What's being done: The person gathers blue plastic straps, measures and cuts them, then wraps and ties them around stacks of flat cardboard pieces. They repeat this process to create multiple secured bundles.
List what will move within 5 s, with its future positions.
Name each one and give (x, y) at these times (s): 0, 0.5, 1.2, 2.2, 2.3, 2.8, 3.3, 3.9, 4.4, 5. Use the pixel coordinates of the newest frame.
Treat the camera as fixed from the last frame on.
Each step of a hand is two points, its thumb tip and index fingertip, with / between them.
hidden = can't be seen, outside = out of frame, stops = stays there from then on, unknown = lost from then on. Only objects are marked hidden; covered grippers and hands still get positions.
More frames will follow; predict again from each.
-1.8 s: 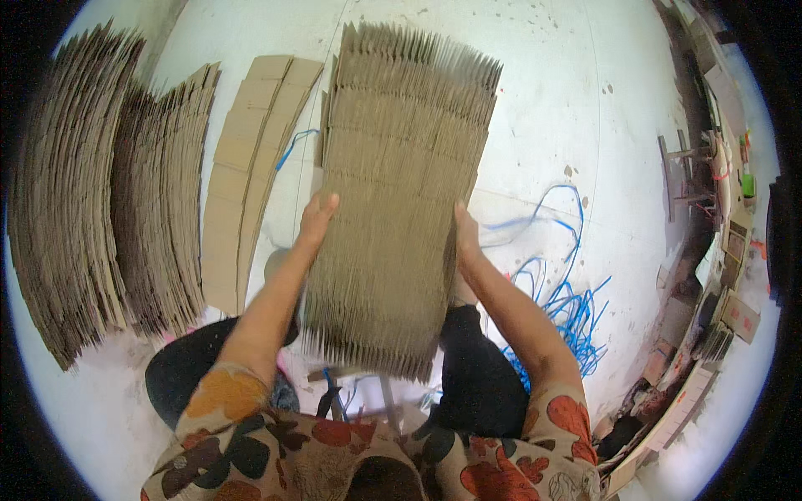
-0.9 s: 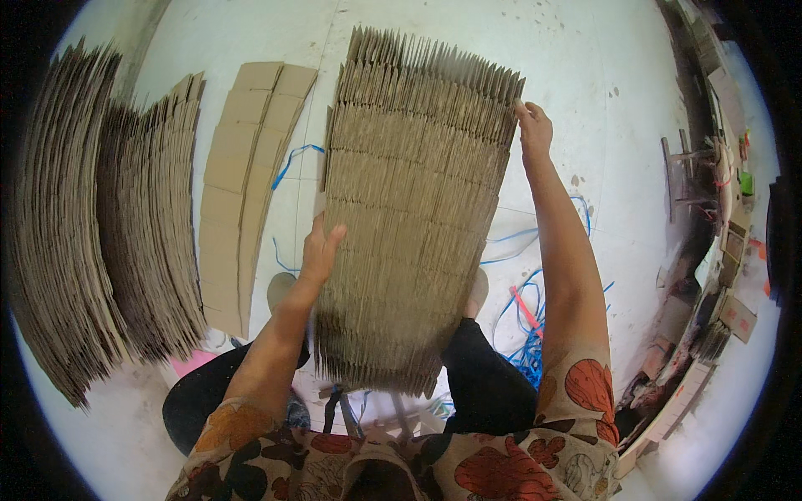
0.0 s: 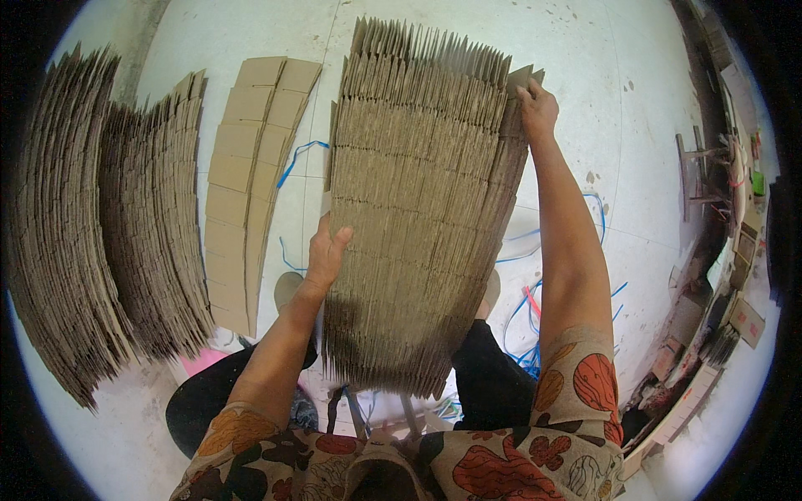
thin stack of flat cardboard pieces: hidden hidden hidden hidden hidden hidden hidden (356, 177) (341, 186) (327, 163)
left hand: (348, 228)/(337, 211) (348, 228)/(337, 212) (347, 228)/(337, 214) (348, 228)/(339, 214) (348, 229)/(338, 212) (347, 229)/(336, 214) (349, 229)/(338, 212) (348, 230)/(337, 212) (335, 230)/(324, 213) (338, 241)/(289, 206)
right hand: (519, 87)/(524, 81) (507, 81)/(513, 73) (482, 72)/(492, 71) (466, 66)/(479, 58) (456, 64)/(473, 60) (446, 64)/(460, 53) (443, 57)/(451, 32) (431, 64)/(418, 48) (427, 61)/(410, 48) (426, 61)/(419, 52)

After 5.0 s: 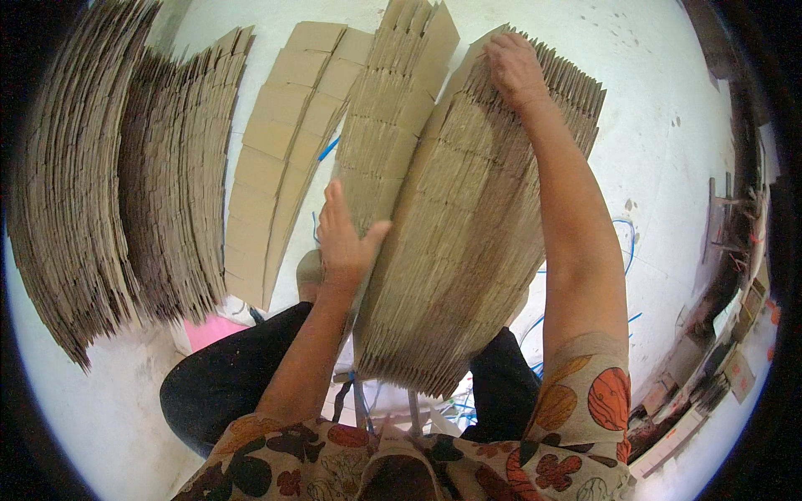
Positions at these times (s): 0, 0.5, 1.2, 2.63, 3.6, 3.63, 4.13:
large stack of flat cardboard pieces: (474, 219) (469, 207) (460, 209) (477, 206) (522, 223) (523, 224) (522, 232)
thin stack of flat cardboard pieces: (382, 144) (376, 136) (238, 158) (294, 143) stops
blue plastic strap: (328, 149) (328, 149) (328, 149) (422, 85) (636, 171) (629, 170) (602, 220)
left hand: (377, 227)/(331, 182) (379, 235)/(336, 187) (241, 205)/(226, 174) (432, 92)/(436, 93) (597, 154)/(590, 154) (592, 157)/(585, 156) (577, 201)/(579, 198)
right hand: (495, 57)/(489, 46) (409, 255)/(398, 207) (399, 246)/(403, 213) (399, 250)/(405, 218) (478, 234)/(500, 182) (475, 235)/(497, 181) (535, 251)/(551, 234)

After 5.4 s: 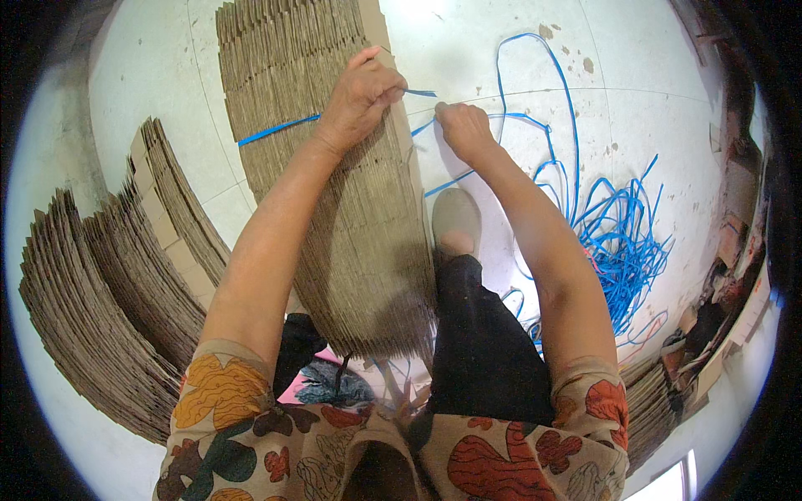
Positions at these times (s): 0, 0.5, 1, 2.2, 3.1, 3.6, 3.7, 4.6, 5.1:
blue plastic strap: (307, 120) (312, 120) (318, 125) (308, 120) (291, 134) (347, 108) (351, 107) (366, 107) (365, 106)
left hand: (398, 91)/(401, 89) (397, 91)/(400, 87) (396, 94)/(398, 88) (392, 97)/(396, 87) (379, 94)/(383, 101) (321, 104)/(310, 104) (323, 109)/(312, 114) (349, 107)/(335, 120) (348, 104)/(336, 121)
right hand: (447, 117)/(447, 118) (448, 69)/(448, 73) (468, 81)/(467, 84) outside (396, 112)/(390, 106) (416, 101)/(418, 109) (417, 93)/(419, 102) (406, 105)/(410, 104) (406, 63)/(411, 89)

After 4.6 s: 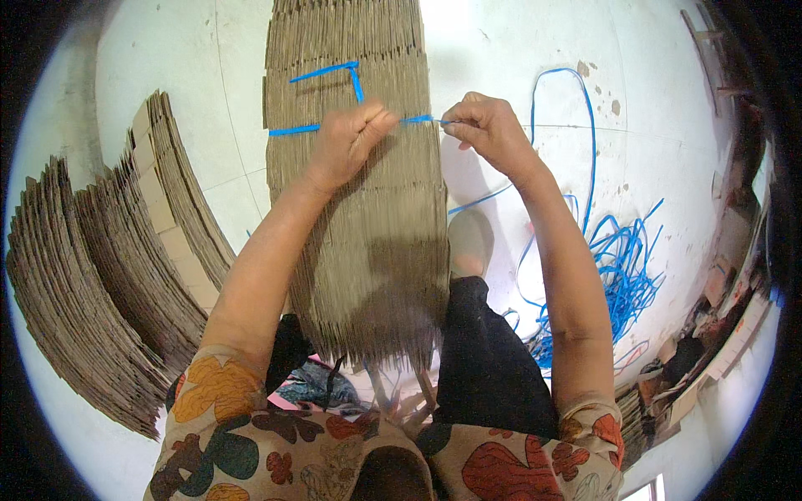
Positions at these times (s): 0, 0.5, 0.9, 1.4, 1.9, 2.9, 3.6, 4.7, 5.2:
blue plastic strap: (407, 120) (409, 120) (391, 123) (390, 125) (326, 124) (374, 114) (400, 117) (338, 119) (399, 131)
left hand: (394, 119)/(374, 129) (394, 116)/(375, 131) (378, 96)/(357, 125) (514, 157)/(503, 147) (408, 122)/(439, 88) (347, 116)/(351, 98) (472, 93)/(459, 87) (446, 134)/(444, 129) (432, 110)/(418, 112)
right hand: (448, 125)/(450, 124) (457, 83)/(458, 110) (440, 79)/(457, 106) (439, 76)/(450, 96) (440, 75)/(451, 99) (440, 74)/(454, 98) (451, 104)/(445, 106) (453, 97)/(444, 87) (449, 128)/(452, 99)

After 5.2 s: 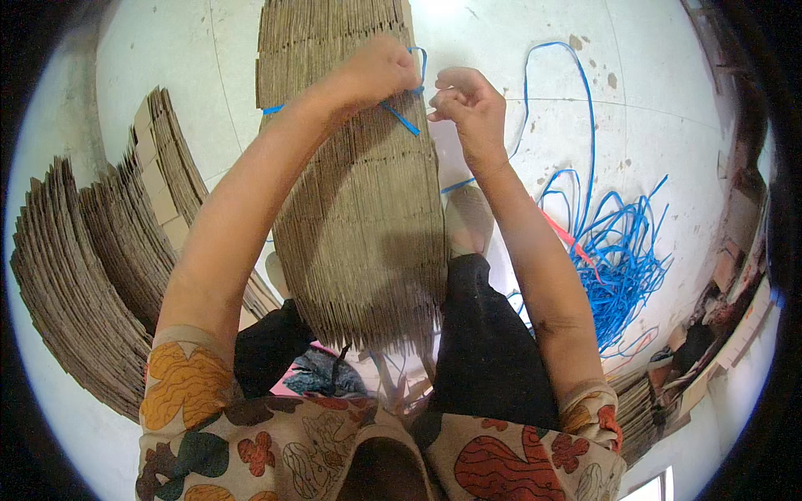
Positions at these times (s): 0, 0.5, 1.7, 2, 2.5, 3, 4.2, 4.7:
large stack of flat cardboard pieces: (353, 160) (353, 160) (367, 167) (370, 164) (356, 167) (355, 164) (372, 166) (371, 167)
blue plastic strap: (388, 108) (403, 118) (347, 78) stops
blue plastic strap: (457, 184) (457, 184) (457, 184) (457, 184) (304, 235) (305, 232) (265, 178) (279, 177)
left hand: (419, 84)/(404, 86) (423, 72)/(410, 79) (268, 170)/(245, 142) (290, 228)/(314, 204) (304, 233)/(314, 242) (290, 215)/(289, 220) (270, 201)/(273, 202) (254, 171)/(258, 172)
right hand: (437, 101)/(438, 73) (422, 101)/(428, 92) (445, 199)/(468, 156) (423, 180)/(452, 142) (345, 264)/(308, 235) (336, 267)/(313, 236) (328, 258)/(309, 234) (328, 260)/(311, 236)

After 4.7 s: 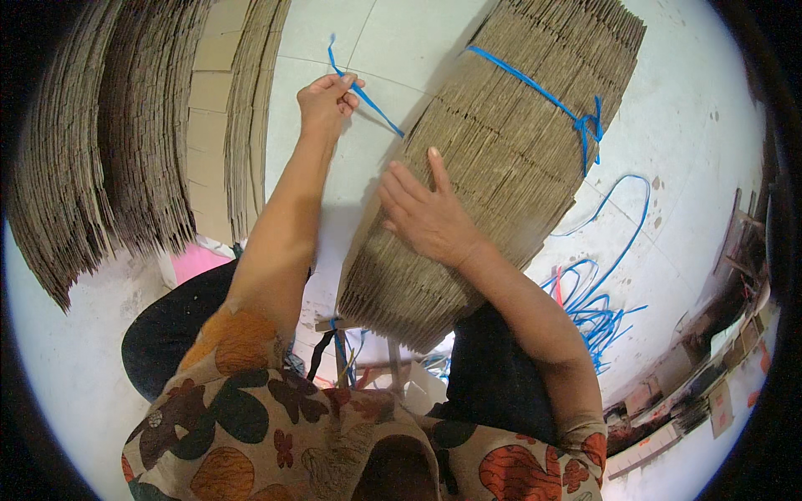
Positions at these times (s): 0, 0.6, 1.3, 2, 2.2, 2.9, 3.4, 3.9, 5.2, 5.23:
large stack of flat cardboard pieces: (491, 169) (498, 167) (472, 160) (482, 154) stops
blue plastic strap: (373, 106) (441, 179) (531, 233) (516, 189) (529, 181) (557, 176) (535, 189) stops
left hand: (354, 82)/(356, 86) (483, 254)/(503, 239) (508, 220)/(531, 222) (517, 175)/(531, 182) (521, 181)/(536, 188) (535, 182)/(556, 184) (541, 177)/(541, 166) (530, 177)/(525, 169) (557, 169)/(534, 185) (559, 169)/(533, 185)
right hand: (389, 224)/(388, 190) (418, 244)/(414, 210) (501, 228)/(529, 195) (525, 203)/(525, 198) (540, 186)/(539, 186) (594, 227)/(604, 208) (547, 246)/(537, 245) (517, 230)/(502, 196) (560, 171)/(553, 187) (556, 167)/(552, 186)

